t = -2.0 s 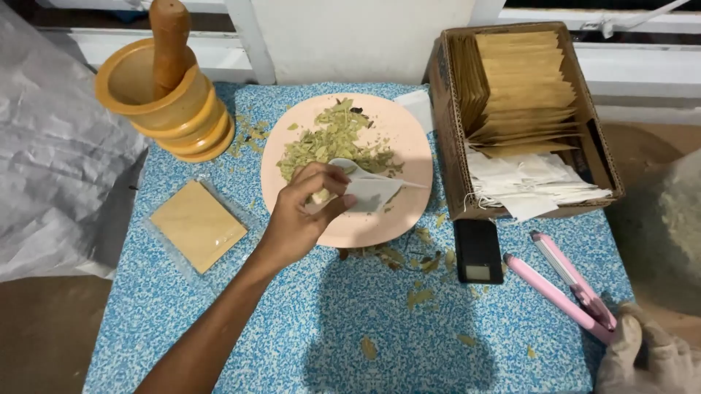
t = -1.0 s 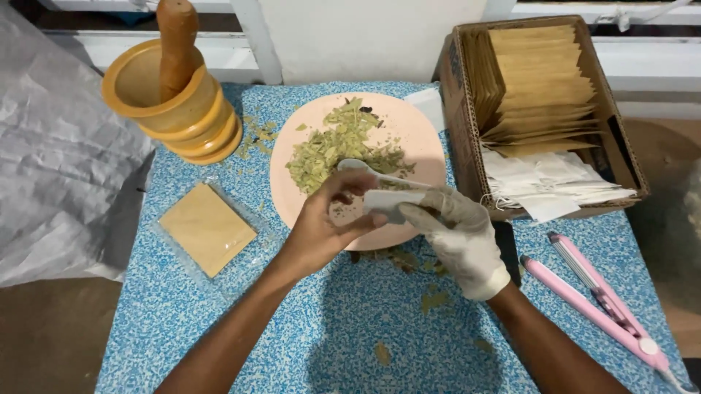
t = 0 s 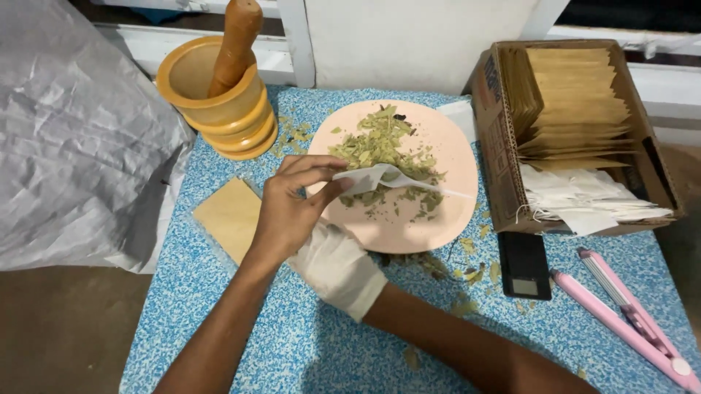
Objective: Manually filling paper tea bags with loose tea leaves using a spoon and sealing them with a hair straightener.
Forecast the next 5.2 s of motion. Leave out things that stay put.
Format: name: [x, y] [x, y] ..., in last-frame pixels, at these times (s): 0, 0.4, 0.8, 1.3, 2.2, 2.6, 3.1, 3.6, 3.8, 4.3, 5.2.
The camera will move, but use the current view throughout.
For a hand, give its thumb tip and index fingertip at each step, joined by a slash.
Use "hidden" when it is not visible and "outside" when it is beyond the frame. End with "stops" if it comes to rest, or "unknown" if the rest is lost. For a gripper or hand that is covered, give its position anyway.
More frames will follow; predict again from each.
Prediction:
white filled tea bag: [363, 181] [356, 184] [350, 179] [341, 177] [362, 187] [370, 198] [368, 197] [366, 201] [367, 196] [370, 212] [366, 215]
brown paper pouch: hidden hidden hidden hidden [384, 266] [431, 265] [424, 270] [421, 275] [422, 275] [404, 269] [385, 257]
left hand: [349, 181]/[350, 179] [345, 184]/[343, 184] [338, 182]/[337, 181] [330, 178]/[331, 176] [348, 190]/[350, 189] [355, 197]/[361, 197] [349, 200]/[366, 201] [346, 201]/[380, 187] [351, 201]/[378, 185] [384, 230]/[383, 209] [383, 228]/[377, 223]
right hand: [323, 227]/[318, 231] [295, 227]/[293, 231] [284, 221]/[286, 225] [279, 235]/[288, 241] [427, 244]/[415, 236] [448, 224]/[438, 217] [444, 232]/[441, 234] [443, 235]/[441, 239] [444, 236]/[440, 241] [431, 239]/[430, 246] [403, 241]/[403, 221]

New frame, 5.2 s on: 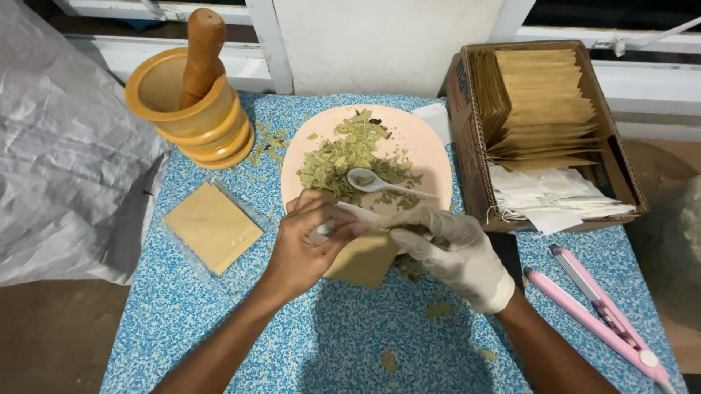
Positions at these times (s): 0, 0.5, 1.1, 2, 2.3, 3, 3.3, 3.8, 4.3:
white filled tea bag: [345, 218] [350, 221] [354, 222] [353, 229] [343, 206] [309, 204] stops
brown paper pouch: [364, 259] [366, 261] [365, 260] [366, 263] [387, 233] [386, 195] stops
left hand: [362, 230]/[356, 226] [363, 236]/[358, 232] [363, 237]/[359, 235] [369, 244]/[363, 242] [347, 229]/[350, 211] [337, 202]/[337, 200] stops
right hand: [380, 243]/[379, 223] [386, 239]/[388, 245] [386, 241]/[386, 242] [383, 244]/[387, 243] [433, 234]/[417, 225] [427, 206]/[422, 192] [435, 214]/[435, 198] [418, 211]/[426, 199] [429, 204]/[434, 196]

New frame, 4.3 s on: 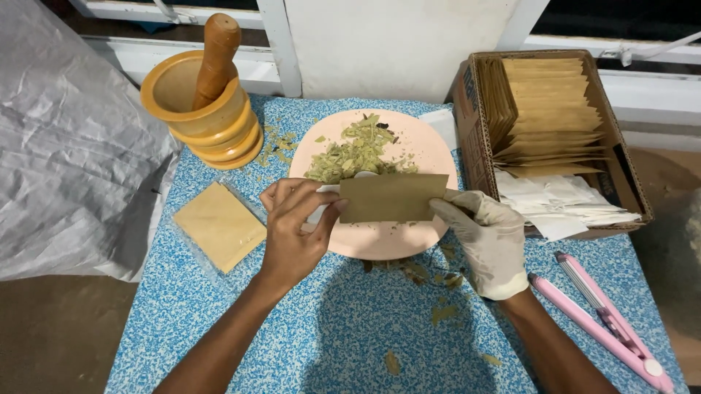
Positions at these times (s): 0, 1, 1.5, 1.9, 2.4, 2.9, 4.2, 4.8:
white filled tea bag: [321, 205] [324, 199] [325, 201] [324, 204] [330, 209] [329, 212] [334, 208] [336, 208]
brown paper pouch: [392, 198] [394, 197] [396, 208] [400, 206] [404, 208] [402, 215] [406, 221] [401, 227]
left hand: [341, 201]/[341, 200] [343, 201]/[344, 202] [339, 199]/[348, 202] [341, 202]/[347, 202] [354, 211]/[355, 211] [353, 211]/[354, 213] [357, 216]/[351, 210] [346, 209]/[349, 212]
right hand: [435, 207]/[439, 199] [430, 206]/[416, 202] [428, 205]/[421, 195] [429, 211]/[420, 203] [422, 204]/[407, 204] [436, 205]/[421, 205] [444, 233]/[416, 233] [444, 234]/[406, 234]

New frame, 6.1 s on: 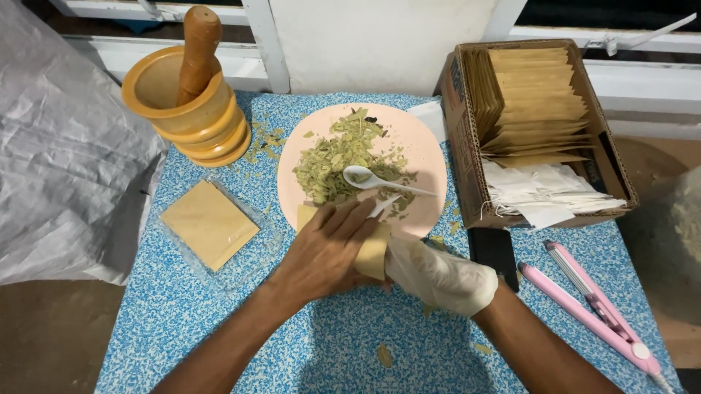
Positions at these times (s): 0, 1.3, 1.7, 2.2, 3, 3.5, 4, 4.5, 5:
white filled tea bag: [382, 206] [400, 205] [409, 195] [391, 210] [389, 214] [392, 221] [384, 230] [380, 241] hidden
brown paper pouch: [356, 239] [344, 233] [333, 216] [331, 216] [329, 216] [331, 219] [339, 224] [343, 230] [351, 234]
left hand: [386, 288]/[379, 222] [371, 265]/[377, 219] [375, 235]/[339, 184] [376, 236]/[339, 184] [374, 242]/[340, 183] [378, 245]/[350, 189] [373, 252]/[356, 188] [371, 252]/[361, 203] [373, 263]/[365, 215]
right hand: [440, 213]/[360, 212] [413, 215]/[411, 216] [403, 212]/[405, 210] [371, 220]/[379, 237] [366, 232]/[374, 218] [377, 227]/[378, 218] [393, 269]/[386, 196] [397, 241]/[370, 243] [385, 253]/[371, 239]

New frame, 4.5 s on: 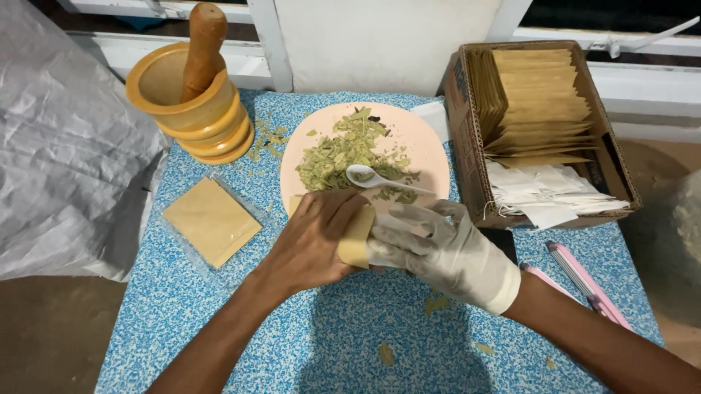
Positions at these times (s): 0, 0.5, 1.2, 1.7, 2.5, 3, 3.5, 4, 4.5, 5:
left hand: [372, 252]/[362, 203] [373, 263]/[366, 214] [360, 250]/[364, 211] [359, 247]/[366, 207] [357, 239]/[359, 194] [358, 241]/[362, 195] [351, 245]/[362, 198] [364, 251]/[375, 208] [367, 237]/[364, 192] [364, 237]/[363, 193]
right hand: [398, 241]/[370, 242] [386, 252]/[371, 239] [389, 241]/[367, 230] [382, 252]/[351, 241] [366, 224]/[380, 219] [376, 256]/[363, 255] [378, 262]/[387, 266] [378, 269]/[361, 256] [397, 254]/[373, 254] [408, 250]/[401, 233]

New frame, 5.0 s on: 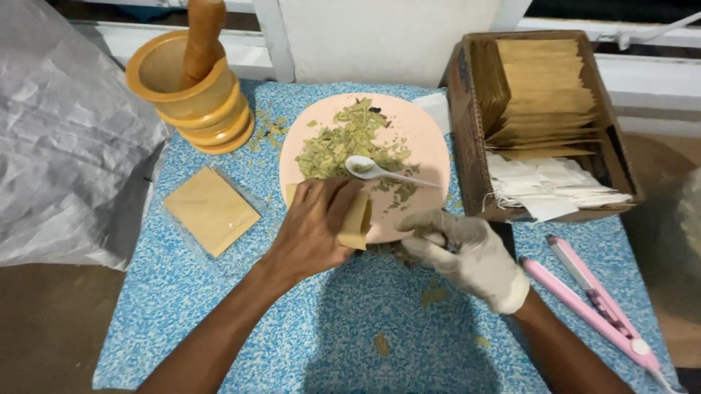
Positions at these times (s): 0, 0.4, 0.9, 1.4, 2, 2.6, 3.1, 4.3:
brown paper pouch: [340, 216] [342, 213] [377, 206] [381, 231] [388, 232] [385, 226] [377, 224] [373, 209]
pink hair straightener: [588, 300] [588, 300] [588, 300] [588, 300] [588, 300] [588, 300] [588, 300] [577, 292]
left hand: [362, 231]/[361, 186] [369, 231]/[365, 179] [372, 217]/[361, 173] [375, 211]/[369, 206] [359, 204]/[358, 207] [362, 219]/[363, 214] [361, 217]/[361, 214] [352, 202]/[357, 199]
right hand: [406, 245]/[399, 227] [342, 247]/[350, 215] [405, 198]/[393, 192] [403, 209]/[385, 205] [410, 209]/[398, 201] [398, 208]/[392, 202] [391, 205]/[389, 189] [546, 296]/[584, 259]

